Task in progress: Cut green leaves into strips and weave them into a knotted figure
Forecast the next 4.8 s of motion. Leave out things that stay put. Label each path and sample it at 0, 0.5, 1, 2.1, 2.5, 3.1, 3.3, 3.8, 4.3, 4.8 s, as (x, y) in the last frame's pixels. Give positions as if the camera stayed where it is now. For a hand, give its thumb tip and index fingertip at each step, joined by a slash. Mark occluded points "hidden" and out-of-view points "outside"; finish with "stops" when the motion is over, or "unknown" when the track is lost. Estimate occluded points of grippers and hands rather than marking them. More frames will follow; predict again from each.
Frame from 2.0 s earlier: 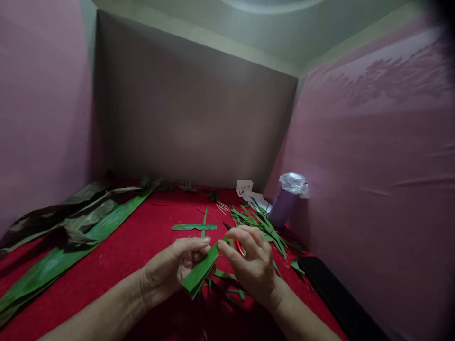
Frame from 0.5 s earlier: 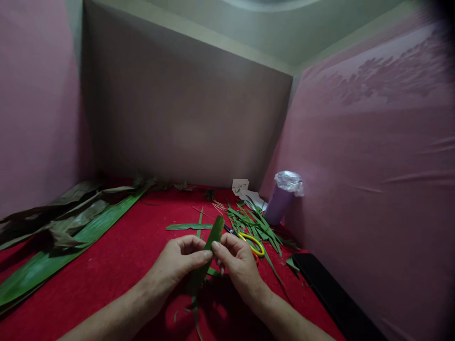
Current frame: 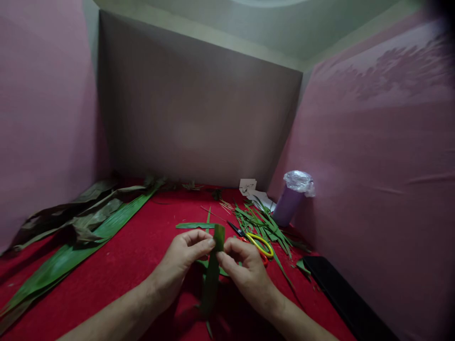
broad green leaf strip: (214, 262) (211, 260) (209, 245) (210, 244) (211, 243) (207, 238) (207, 238) (203, 235) (197, 229) (190, 222)
scissors with red and yellow handles: (252, 242) (252, 242) (252, 242) (252, 242) (252, 242) (252, 242) (252, 242) (248, 240) (250, 223) (229, 256)
left hand: (214, 239)/(213, 248) (216, 244)/(214, 254) (209, 234)/(206, 249) (210, 234)/(205, 250) (213, 240)/(211, 247) (208, 235)/(205, 244) (211, 238)/(211, 245) (209, 234)/(207, 243) (204, 229)/(199, 238) (196, 220)/(196, 225)
right hand: (220, 254)/(221, 264) (224, 258)/(216, 258) (219, 247)/(217, 267) (215, 252)/(218, 267) (216, 248)/(219, 265) (215, 247)/(219, 261) (215, 248)/(219, 261) (255, 233)/(250, 236) (251, 235)/(246, 223) (225, 264)/(225, 256)

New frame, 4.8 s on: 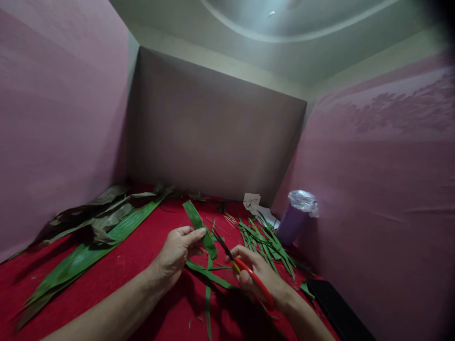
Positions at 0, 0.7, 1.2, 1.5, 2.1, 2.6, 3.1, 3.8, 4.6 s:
scissors with red and yellow handles: (240, 265) (238, 272) (238, 274) (237, 274) (234, 275) (233, 274) (232, 275) (232, 275) (242, 260)
right hand: (235, 274)/(233, 267) (225, 280)/(228, 273) (223, 285)/(230, 273) (226, 285)/(229, 274) (224, 281)/(226, 272) (221, 284)/(225, 272) (221, 281)/(225, 271) (220, 282)/(224, 272) (229, 258)/(235, 257)

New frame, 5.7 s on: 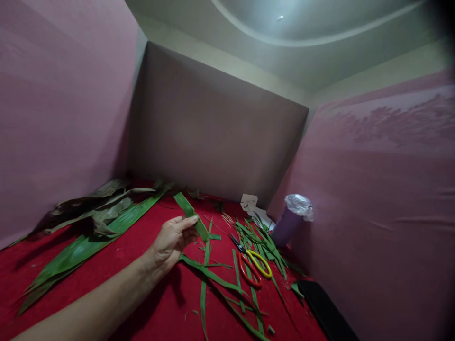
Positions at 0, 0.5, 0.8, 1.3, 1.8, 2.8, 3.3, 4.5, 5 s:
broad green leaf strip: (193, 217) (176, 202) (180, 207) (198, 216) (207, 222) (213, 228) (211, 232) (209, 236) (205, 237)
scissors with red and yellow handles: (250, 259) (250, 259) (250, 259) (250, 259) (250, 259) (250, 259) (250, 259) (247, 254) (254, 247)
left hand: (198, 219)/(197, 221) (182, 206)/(181, 206) (188, 209)/(183, 212) (204, 218)/(202, 226) (204, 217)/(204, 225) (210, 228)/(211, 233) (208, 225)/(207, 234) (208, 229)/(205, 233) (202, 230)/(201, 231)

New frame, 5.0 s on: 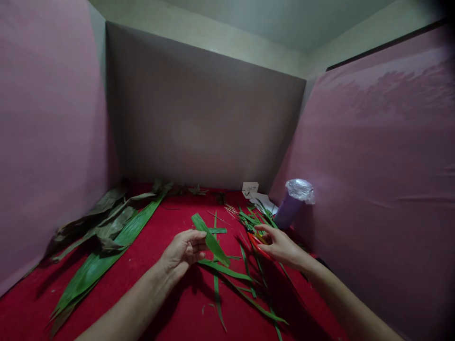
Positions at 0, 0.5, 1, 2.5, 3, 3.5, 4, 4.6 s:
broad green leaf strip: (210, 241) (204, 232) (208, 236) (207, 236) (207, 236) (208, 238) (210, 239) (211, 242)
scissors with red and yellow handles: (259, 239) (234, 240) (234, 257) stops
left hand: (206, 234)/(205, 235) (201, 225)/(198, 228) (204, 227)/(202, 229) (205, 227)/(204, 230) (205, 227)/(202, 232) (205, 228)/(202, 233) (207, 229)/(205, 235) (208, 231)/(205, 237)
right hand: (258, 247)/(252, 232) (227, 246)/(226, 241) (226, 270)/(224, 256) (224, 267)/(225, 256) (224, 264)/(225, 257) (230, 262)/(222, 258) (227, 260)/(226, 262) (231, 262)/(223, 263)

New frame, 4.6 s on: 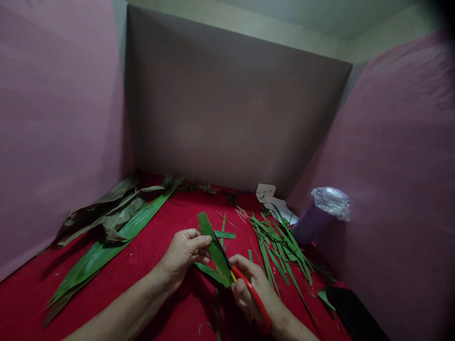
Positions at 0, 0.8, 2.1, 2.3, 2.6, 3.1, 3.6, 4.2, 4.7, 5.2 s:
broad green leaf strip: (215, 250) (216, 251) (212, 256) (212, 256) (214, 257) (216, 256) (217, 257) stops
left hand: (213, 237)/(209, 243) (216, 239)/(213, 244) (207, 229)/(204, 240) (208, 228)/(204, 240) (208, 229)/(207, 242) (210, 231)/(209, 245) (211, 231)/(212, 243) (213, 232)/(214, 244) (216, 235)/(217, 249) (216, 236)/(216, 249)
right hand: (236, 283)/(227, 277) (230, 280)/(230, 271) (226, 291)/(226, 277) (229, 291)/(226, 281) (229, 288)/(224, 280) (226, 290)/(228, 278) stops

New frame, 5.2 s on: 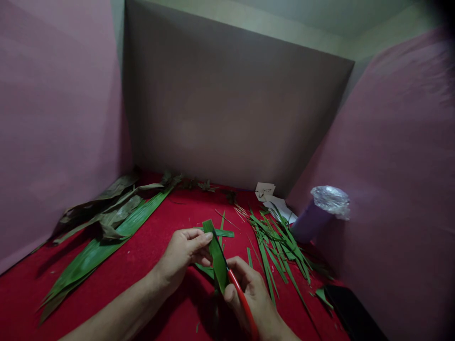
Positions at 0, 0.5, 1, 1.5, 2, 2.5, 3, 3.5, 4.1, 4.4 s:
broad green leaf strip: (218, 258) (220, 264) (221, 267) (221, 268) (222, 270) (222, 269) (221, 271) (218, 260) (223, 269) (225, 271)
scissors with red and yellow handles: (235, 282) (235, 282) (236, 282) (236, 282) (237, 281) (236, 281) (246, 264) (247, 246) (255, 251) (255, 251)
left hand: (215, 234)/(215, 247) (217, 237)/(216, 252) (218, 239)/(216, 255) (219, 240)/(216, 255) (221, 243)/(217, 259) (221, 242)/(218, 258) (218, 240)/(215, 255) (212, 232)/(209, 244) (219, 238)/(217, 254) (222, 242)/(222, 257)
right hand: (224, 289)/(223, 275) (223, 286)/(223, 278) (228, 292)/(224, 273) (226, 285)/(223, 278) (228, 284)/(223, 278) (228, 286)/(220, 275) (236, 260)/(235, 263) (253, 248)/(249, 243) (229, 261)/(228, 274) (228, 263)/(228, 272)

